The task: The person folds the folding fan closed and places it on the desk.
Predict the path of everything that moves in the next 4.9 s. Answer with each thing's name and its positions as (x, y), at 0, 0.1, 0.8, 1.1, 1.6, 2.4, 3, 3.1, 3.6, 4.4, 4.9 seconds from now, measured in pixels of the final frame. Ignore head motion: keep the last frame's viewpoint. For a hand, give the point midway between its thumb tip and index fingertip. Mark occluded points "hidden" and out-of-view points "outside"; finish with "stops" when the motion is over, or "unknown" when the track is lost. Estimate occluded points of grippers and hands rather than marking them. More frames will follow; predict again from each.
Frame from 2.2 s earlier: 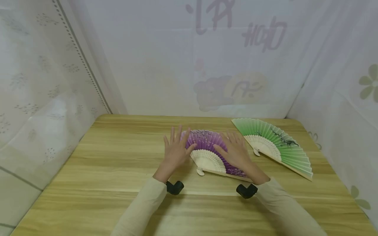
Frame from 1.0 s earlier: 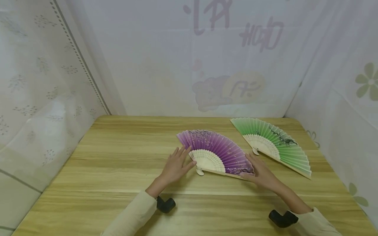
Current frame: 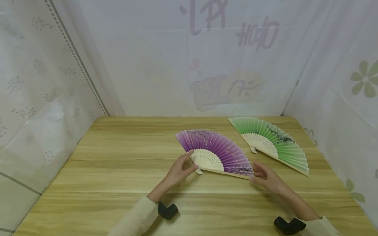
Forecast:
left hand: (190, 159) (191, 161) (194, 167) (195, 168) (195, 169) (195, 170) (194, 171) (194, 171) (194, 170) (192, 171) (191, 171)

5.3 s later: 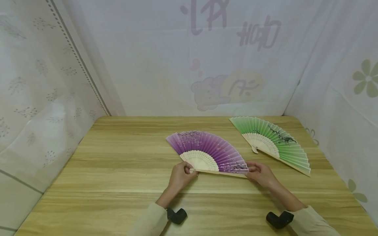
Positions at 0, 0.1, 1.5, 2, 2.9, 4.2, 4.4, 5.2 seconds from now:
purple folding fan: (206, 152) (205, 152) (197, 154) (195, 156) (194, 156) stops
left hand: (190, 172) (190, 173) (182, 178) (181, 180) (180, 181) (182, 183) (181, 181) (163, 164)
right hand: (242, 169) (241, 169) (235, 167) (233, 167) unknown

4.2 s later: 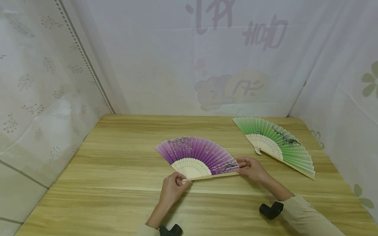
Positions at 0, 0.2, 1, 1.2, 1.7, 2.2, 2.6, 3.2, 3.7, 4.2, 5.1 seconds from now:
left hand: (183, 182) (182, 180) (165, 163) (160, 157) (157, 148) (157, 145) (159, 144) (158, 145) stops

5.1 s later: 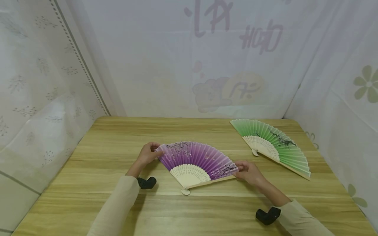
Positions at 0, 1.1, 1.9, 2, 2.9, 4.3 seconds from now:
purple folding fan: (193, 163) (194, 163) (194, 163) (194, 163) (195, 162) (197, 153)
right hand: (229, 169) (231, 170) (232, 169) (232, 169) (234, 166) (240, 153)

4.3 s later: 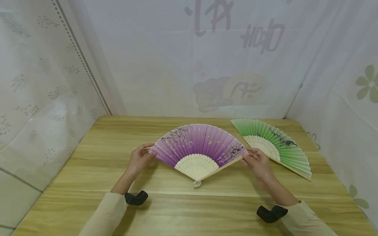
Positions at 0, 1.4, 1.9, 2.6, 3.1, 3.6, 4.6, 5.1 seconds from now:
purple folding fan: (198, 152) (202, 150) (201, 150) (199, 153) (200, 156) (201, 158) (200, 163) (199, 164)
left hand: (150, 149) (153, 142) (151, 143) (154, 142) (155, 143) (158, 143) (161, 144) (163, 144)
right hand: (241, 153) (246, 147) (243, 145) (239, 144) (238, 145) (236, 145) (231, 145) (229, 146)

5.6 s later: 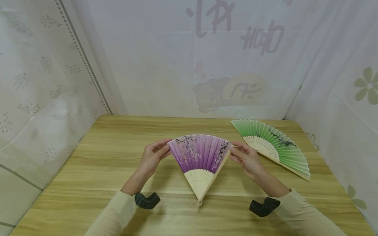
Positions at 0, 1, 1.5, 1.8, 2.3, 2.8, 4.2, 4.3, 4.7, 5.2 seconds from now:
purple folding fan: (199, 166) (200, 170) (199, 172) (200, 173) (200, 173) (199, 173) (200, 176) stops
left hand: (165, 144) (170, 145) (174, 146) (175, 146) (177, 145) (180, 147) (185, 149) (186, 150) (189, 150) (189, 151)
right hand: (227, 146) (223, 149) (220, 149) (219, 149) (217, 150) (217, 150) (211, 151) (211, 151) (209, 154) (208, 155)

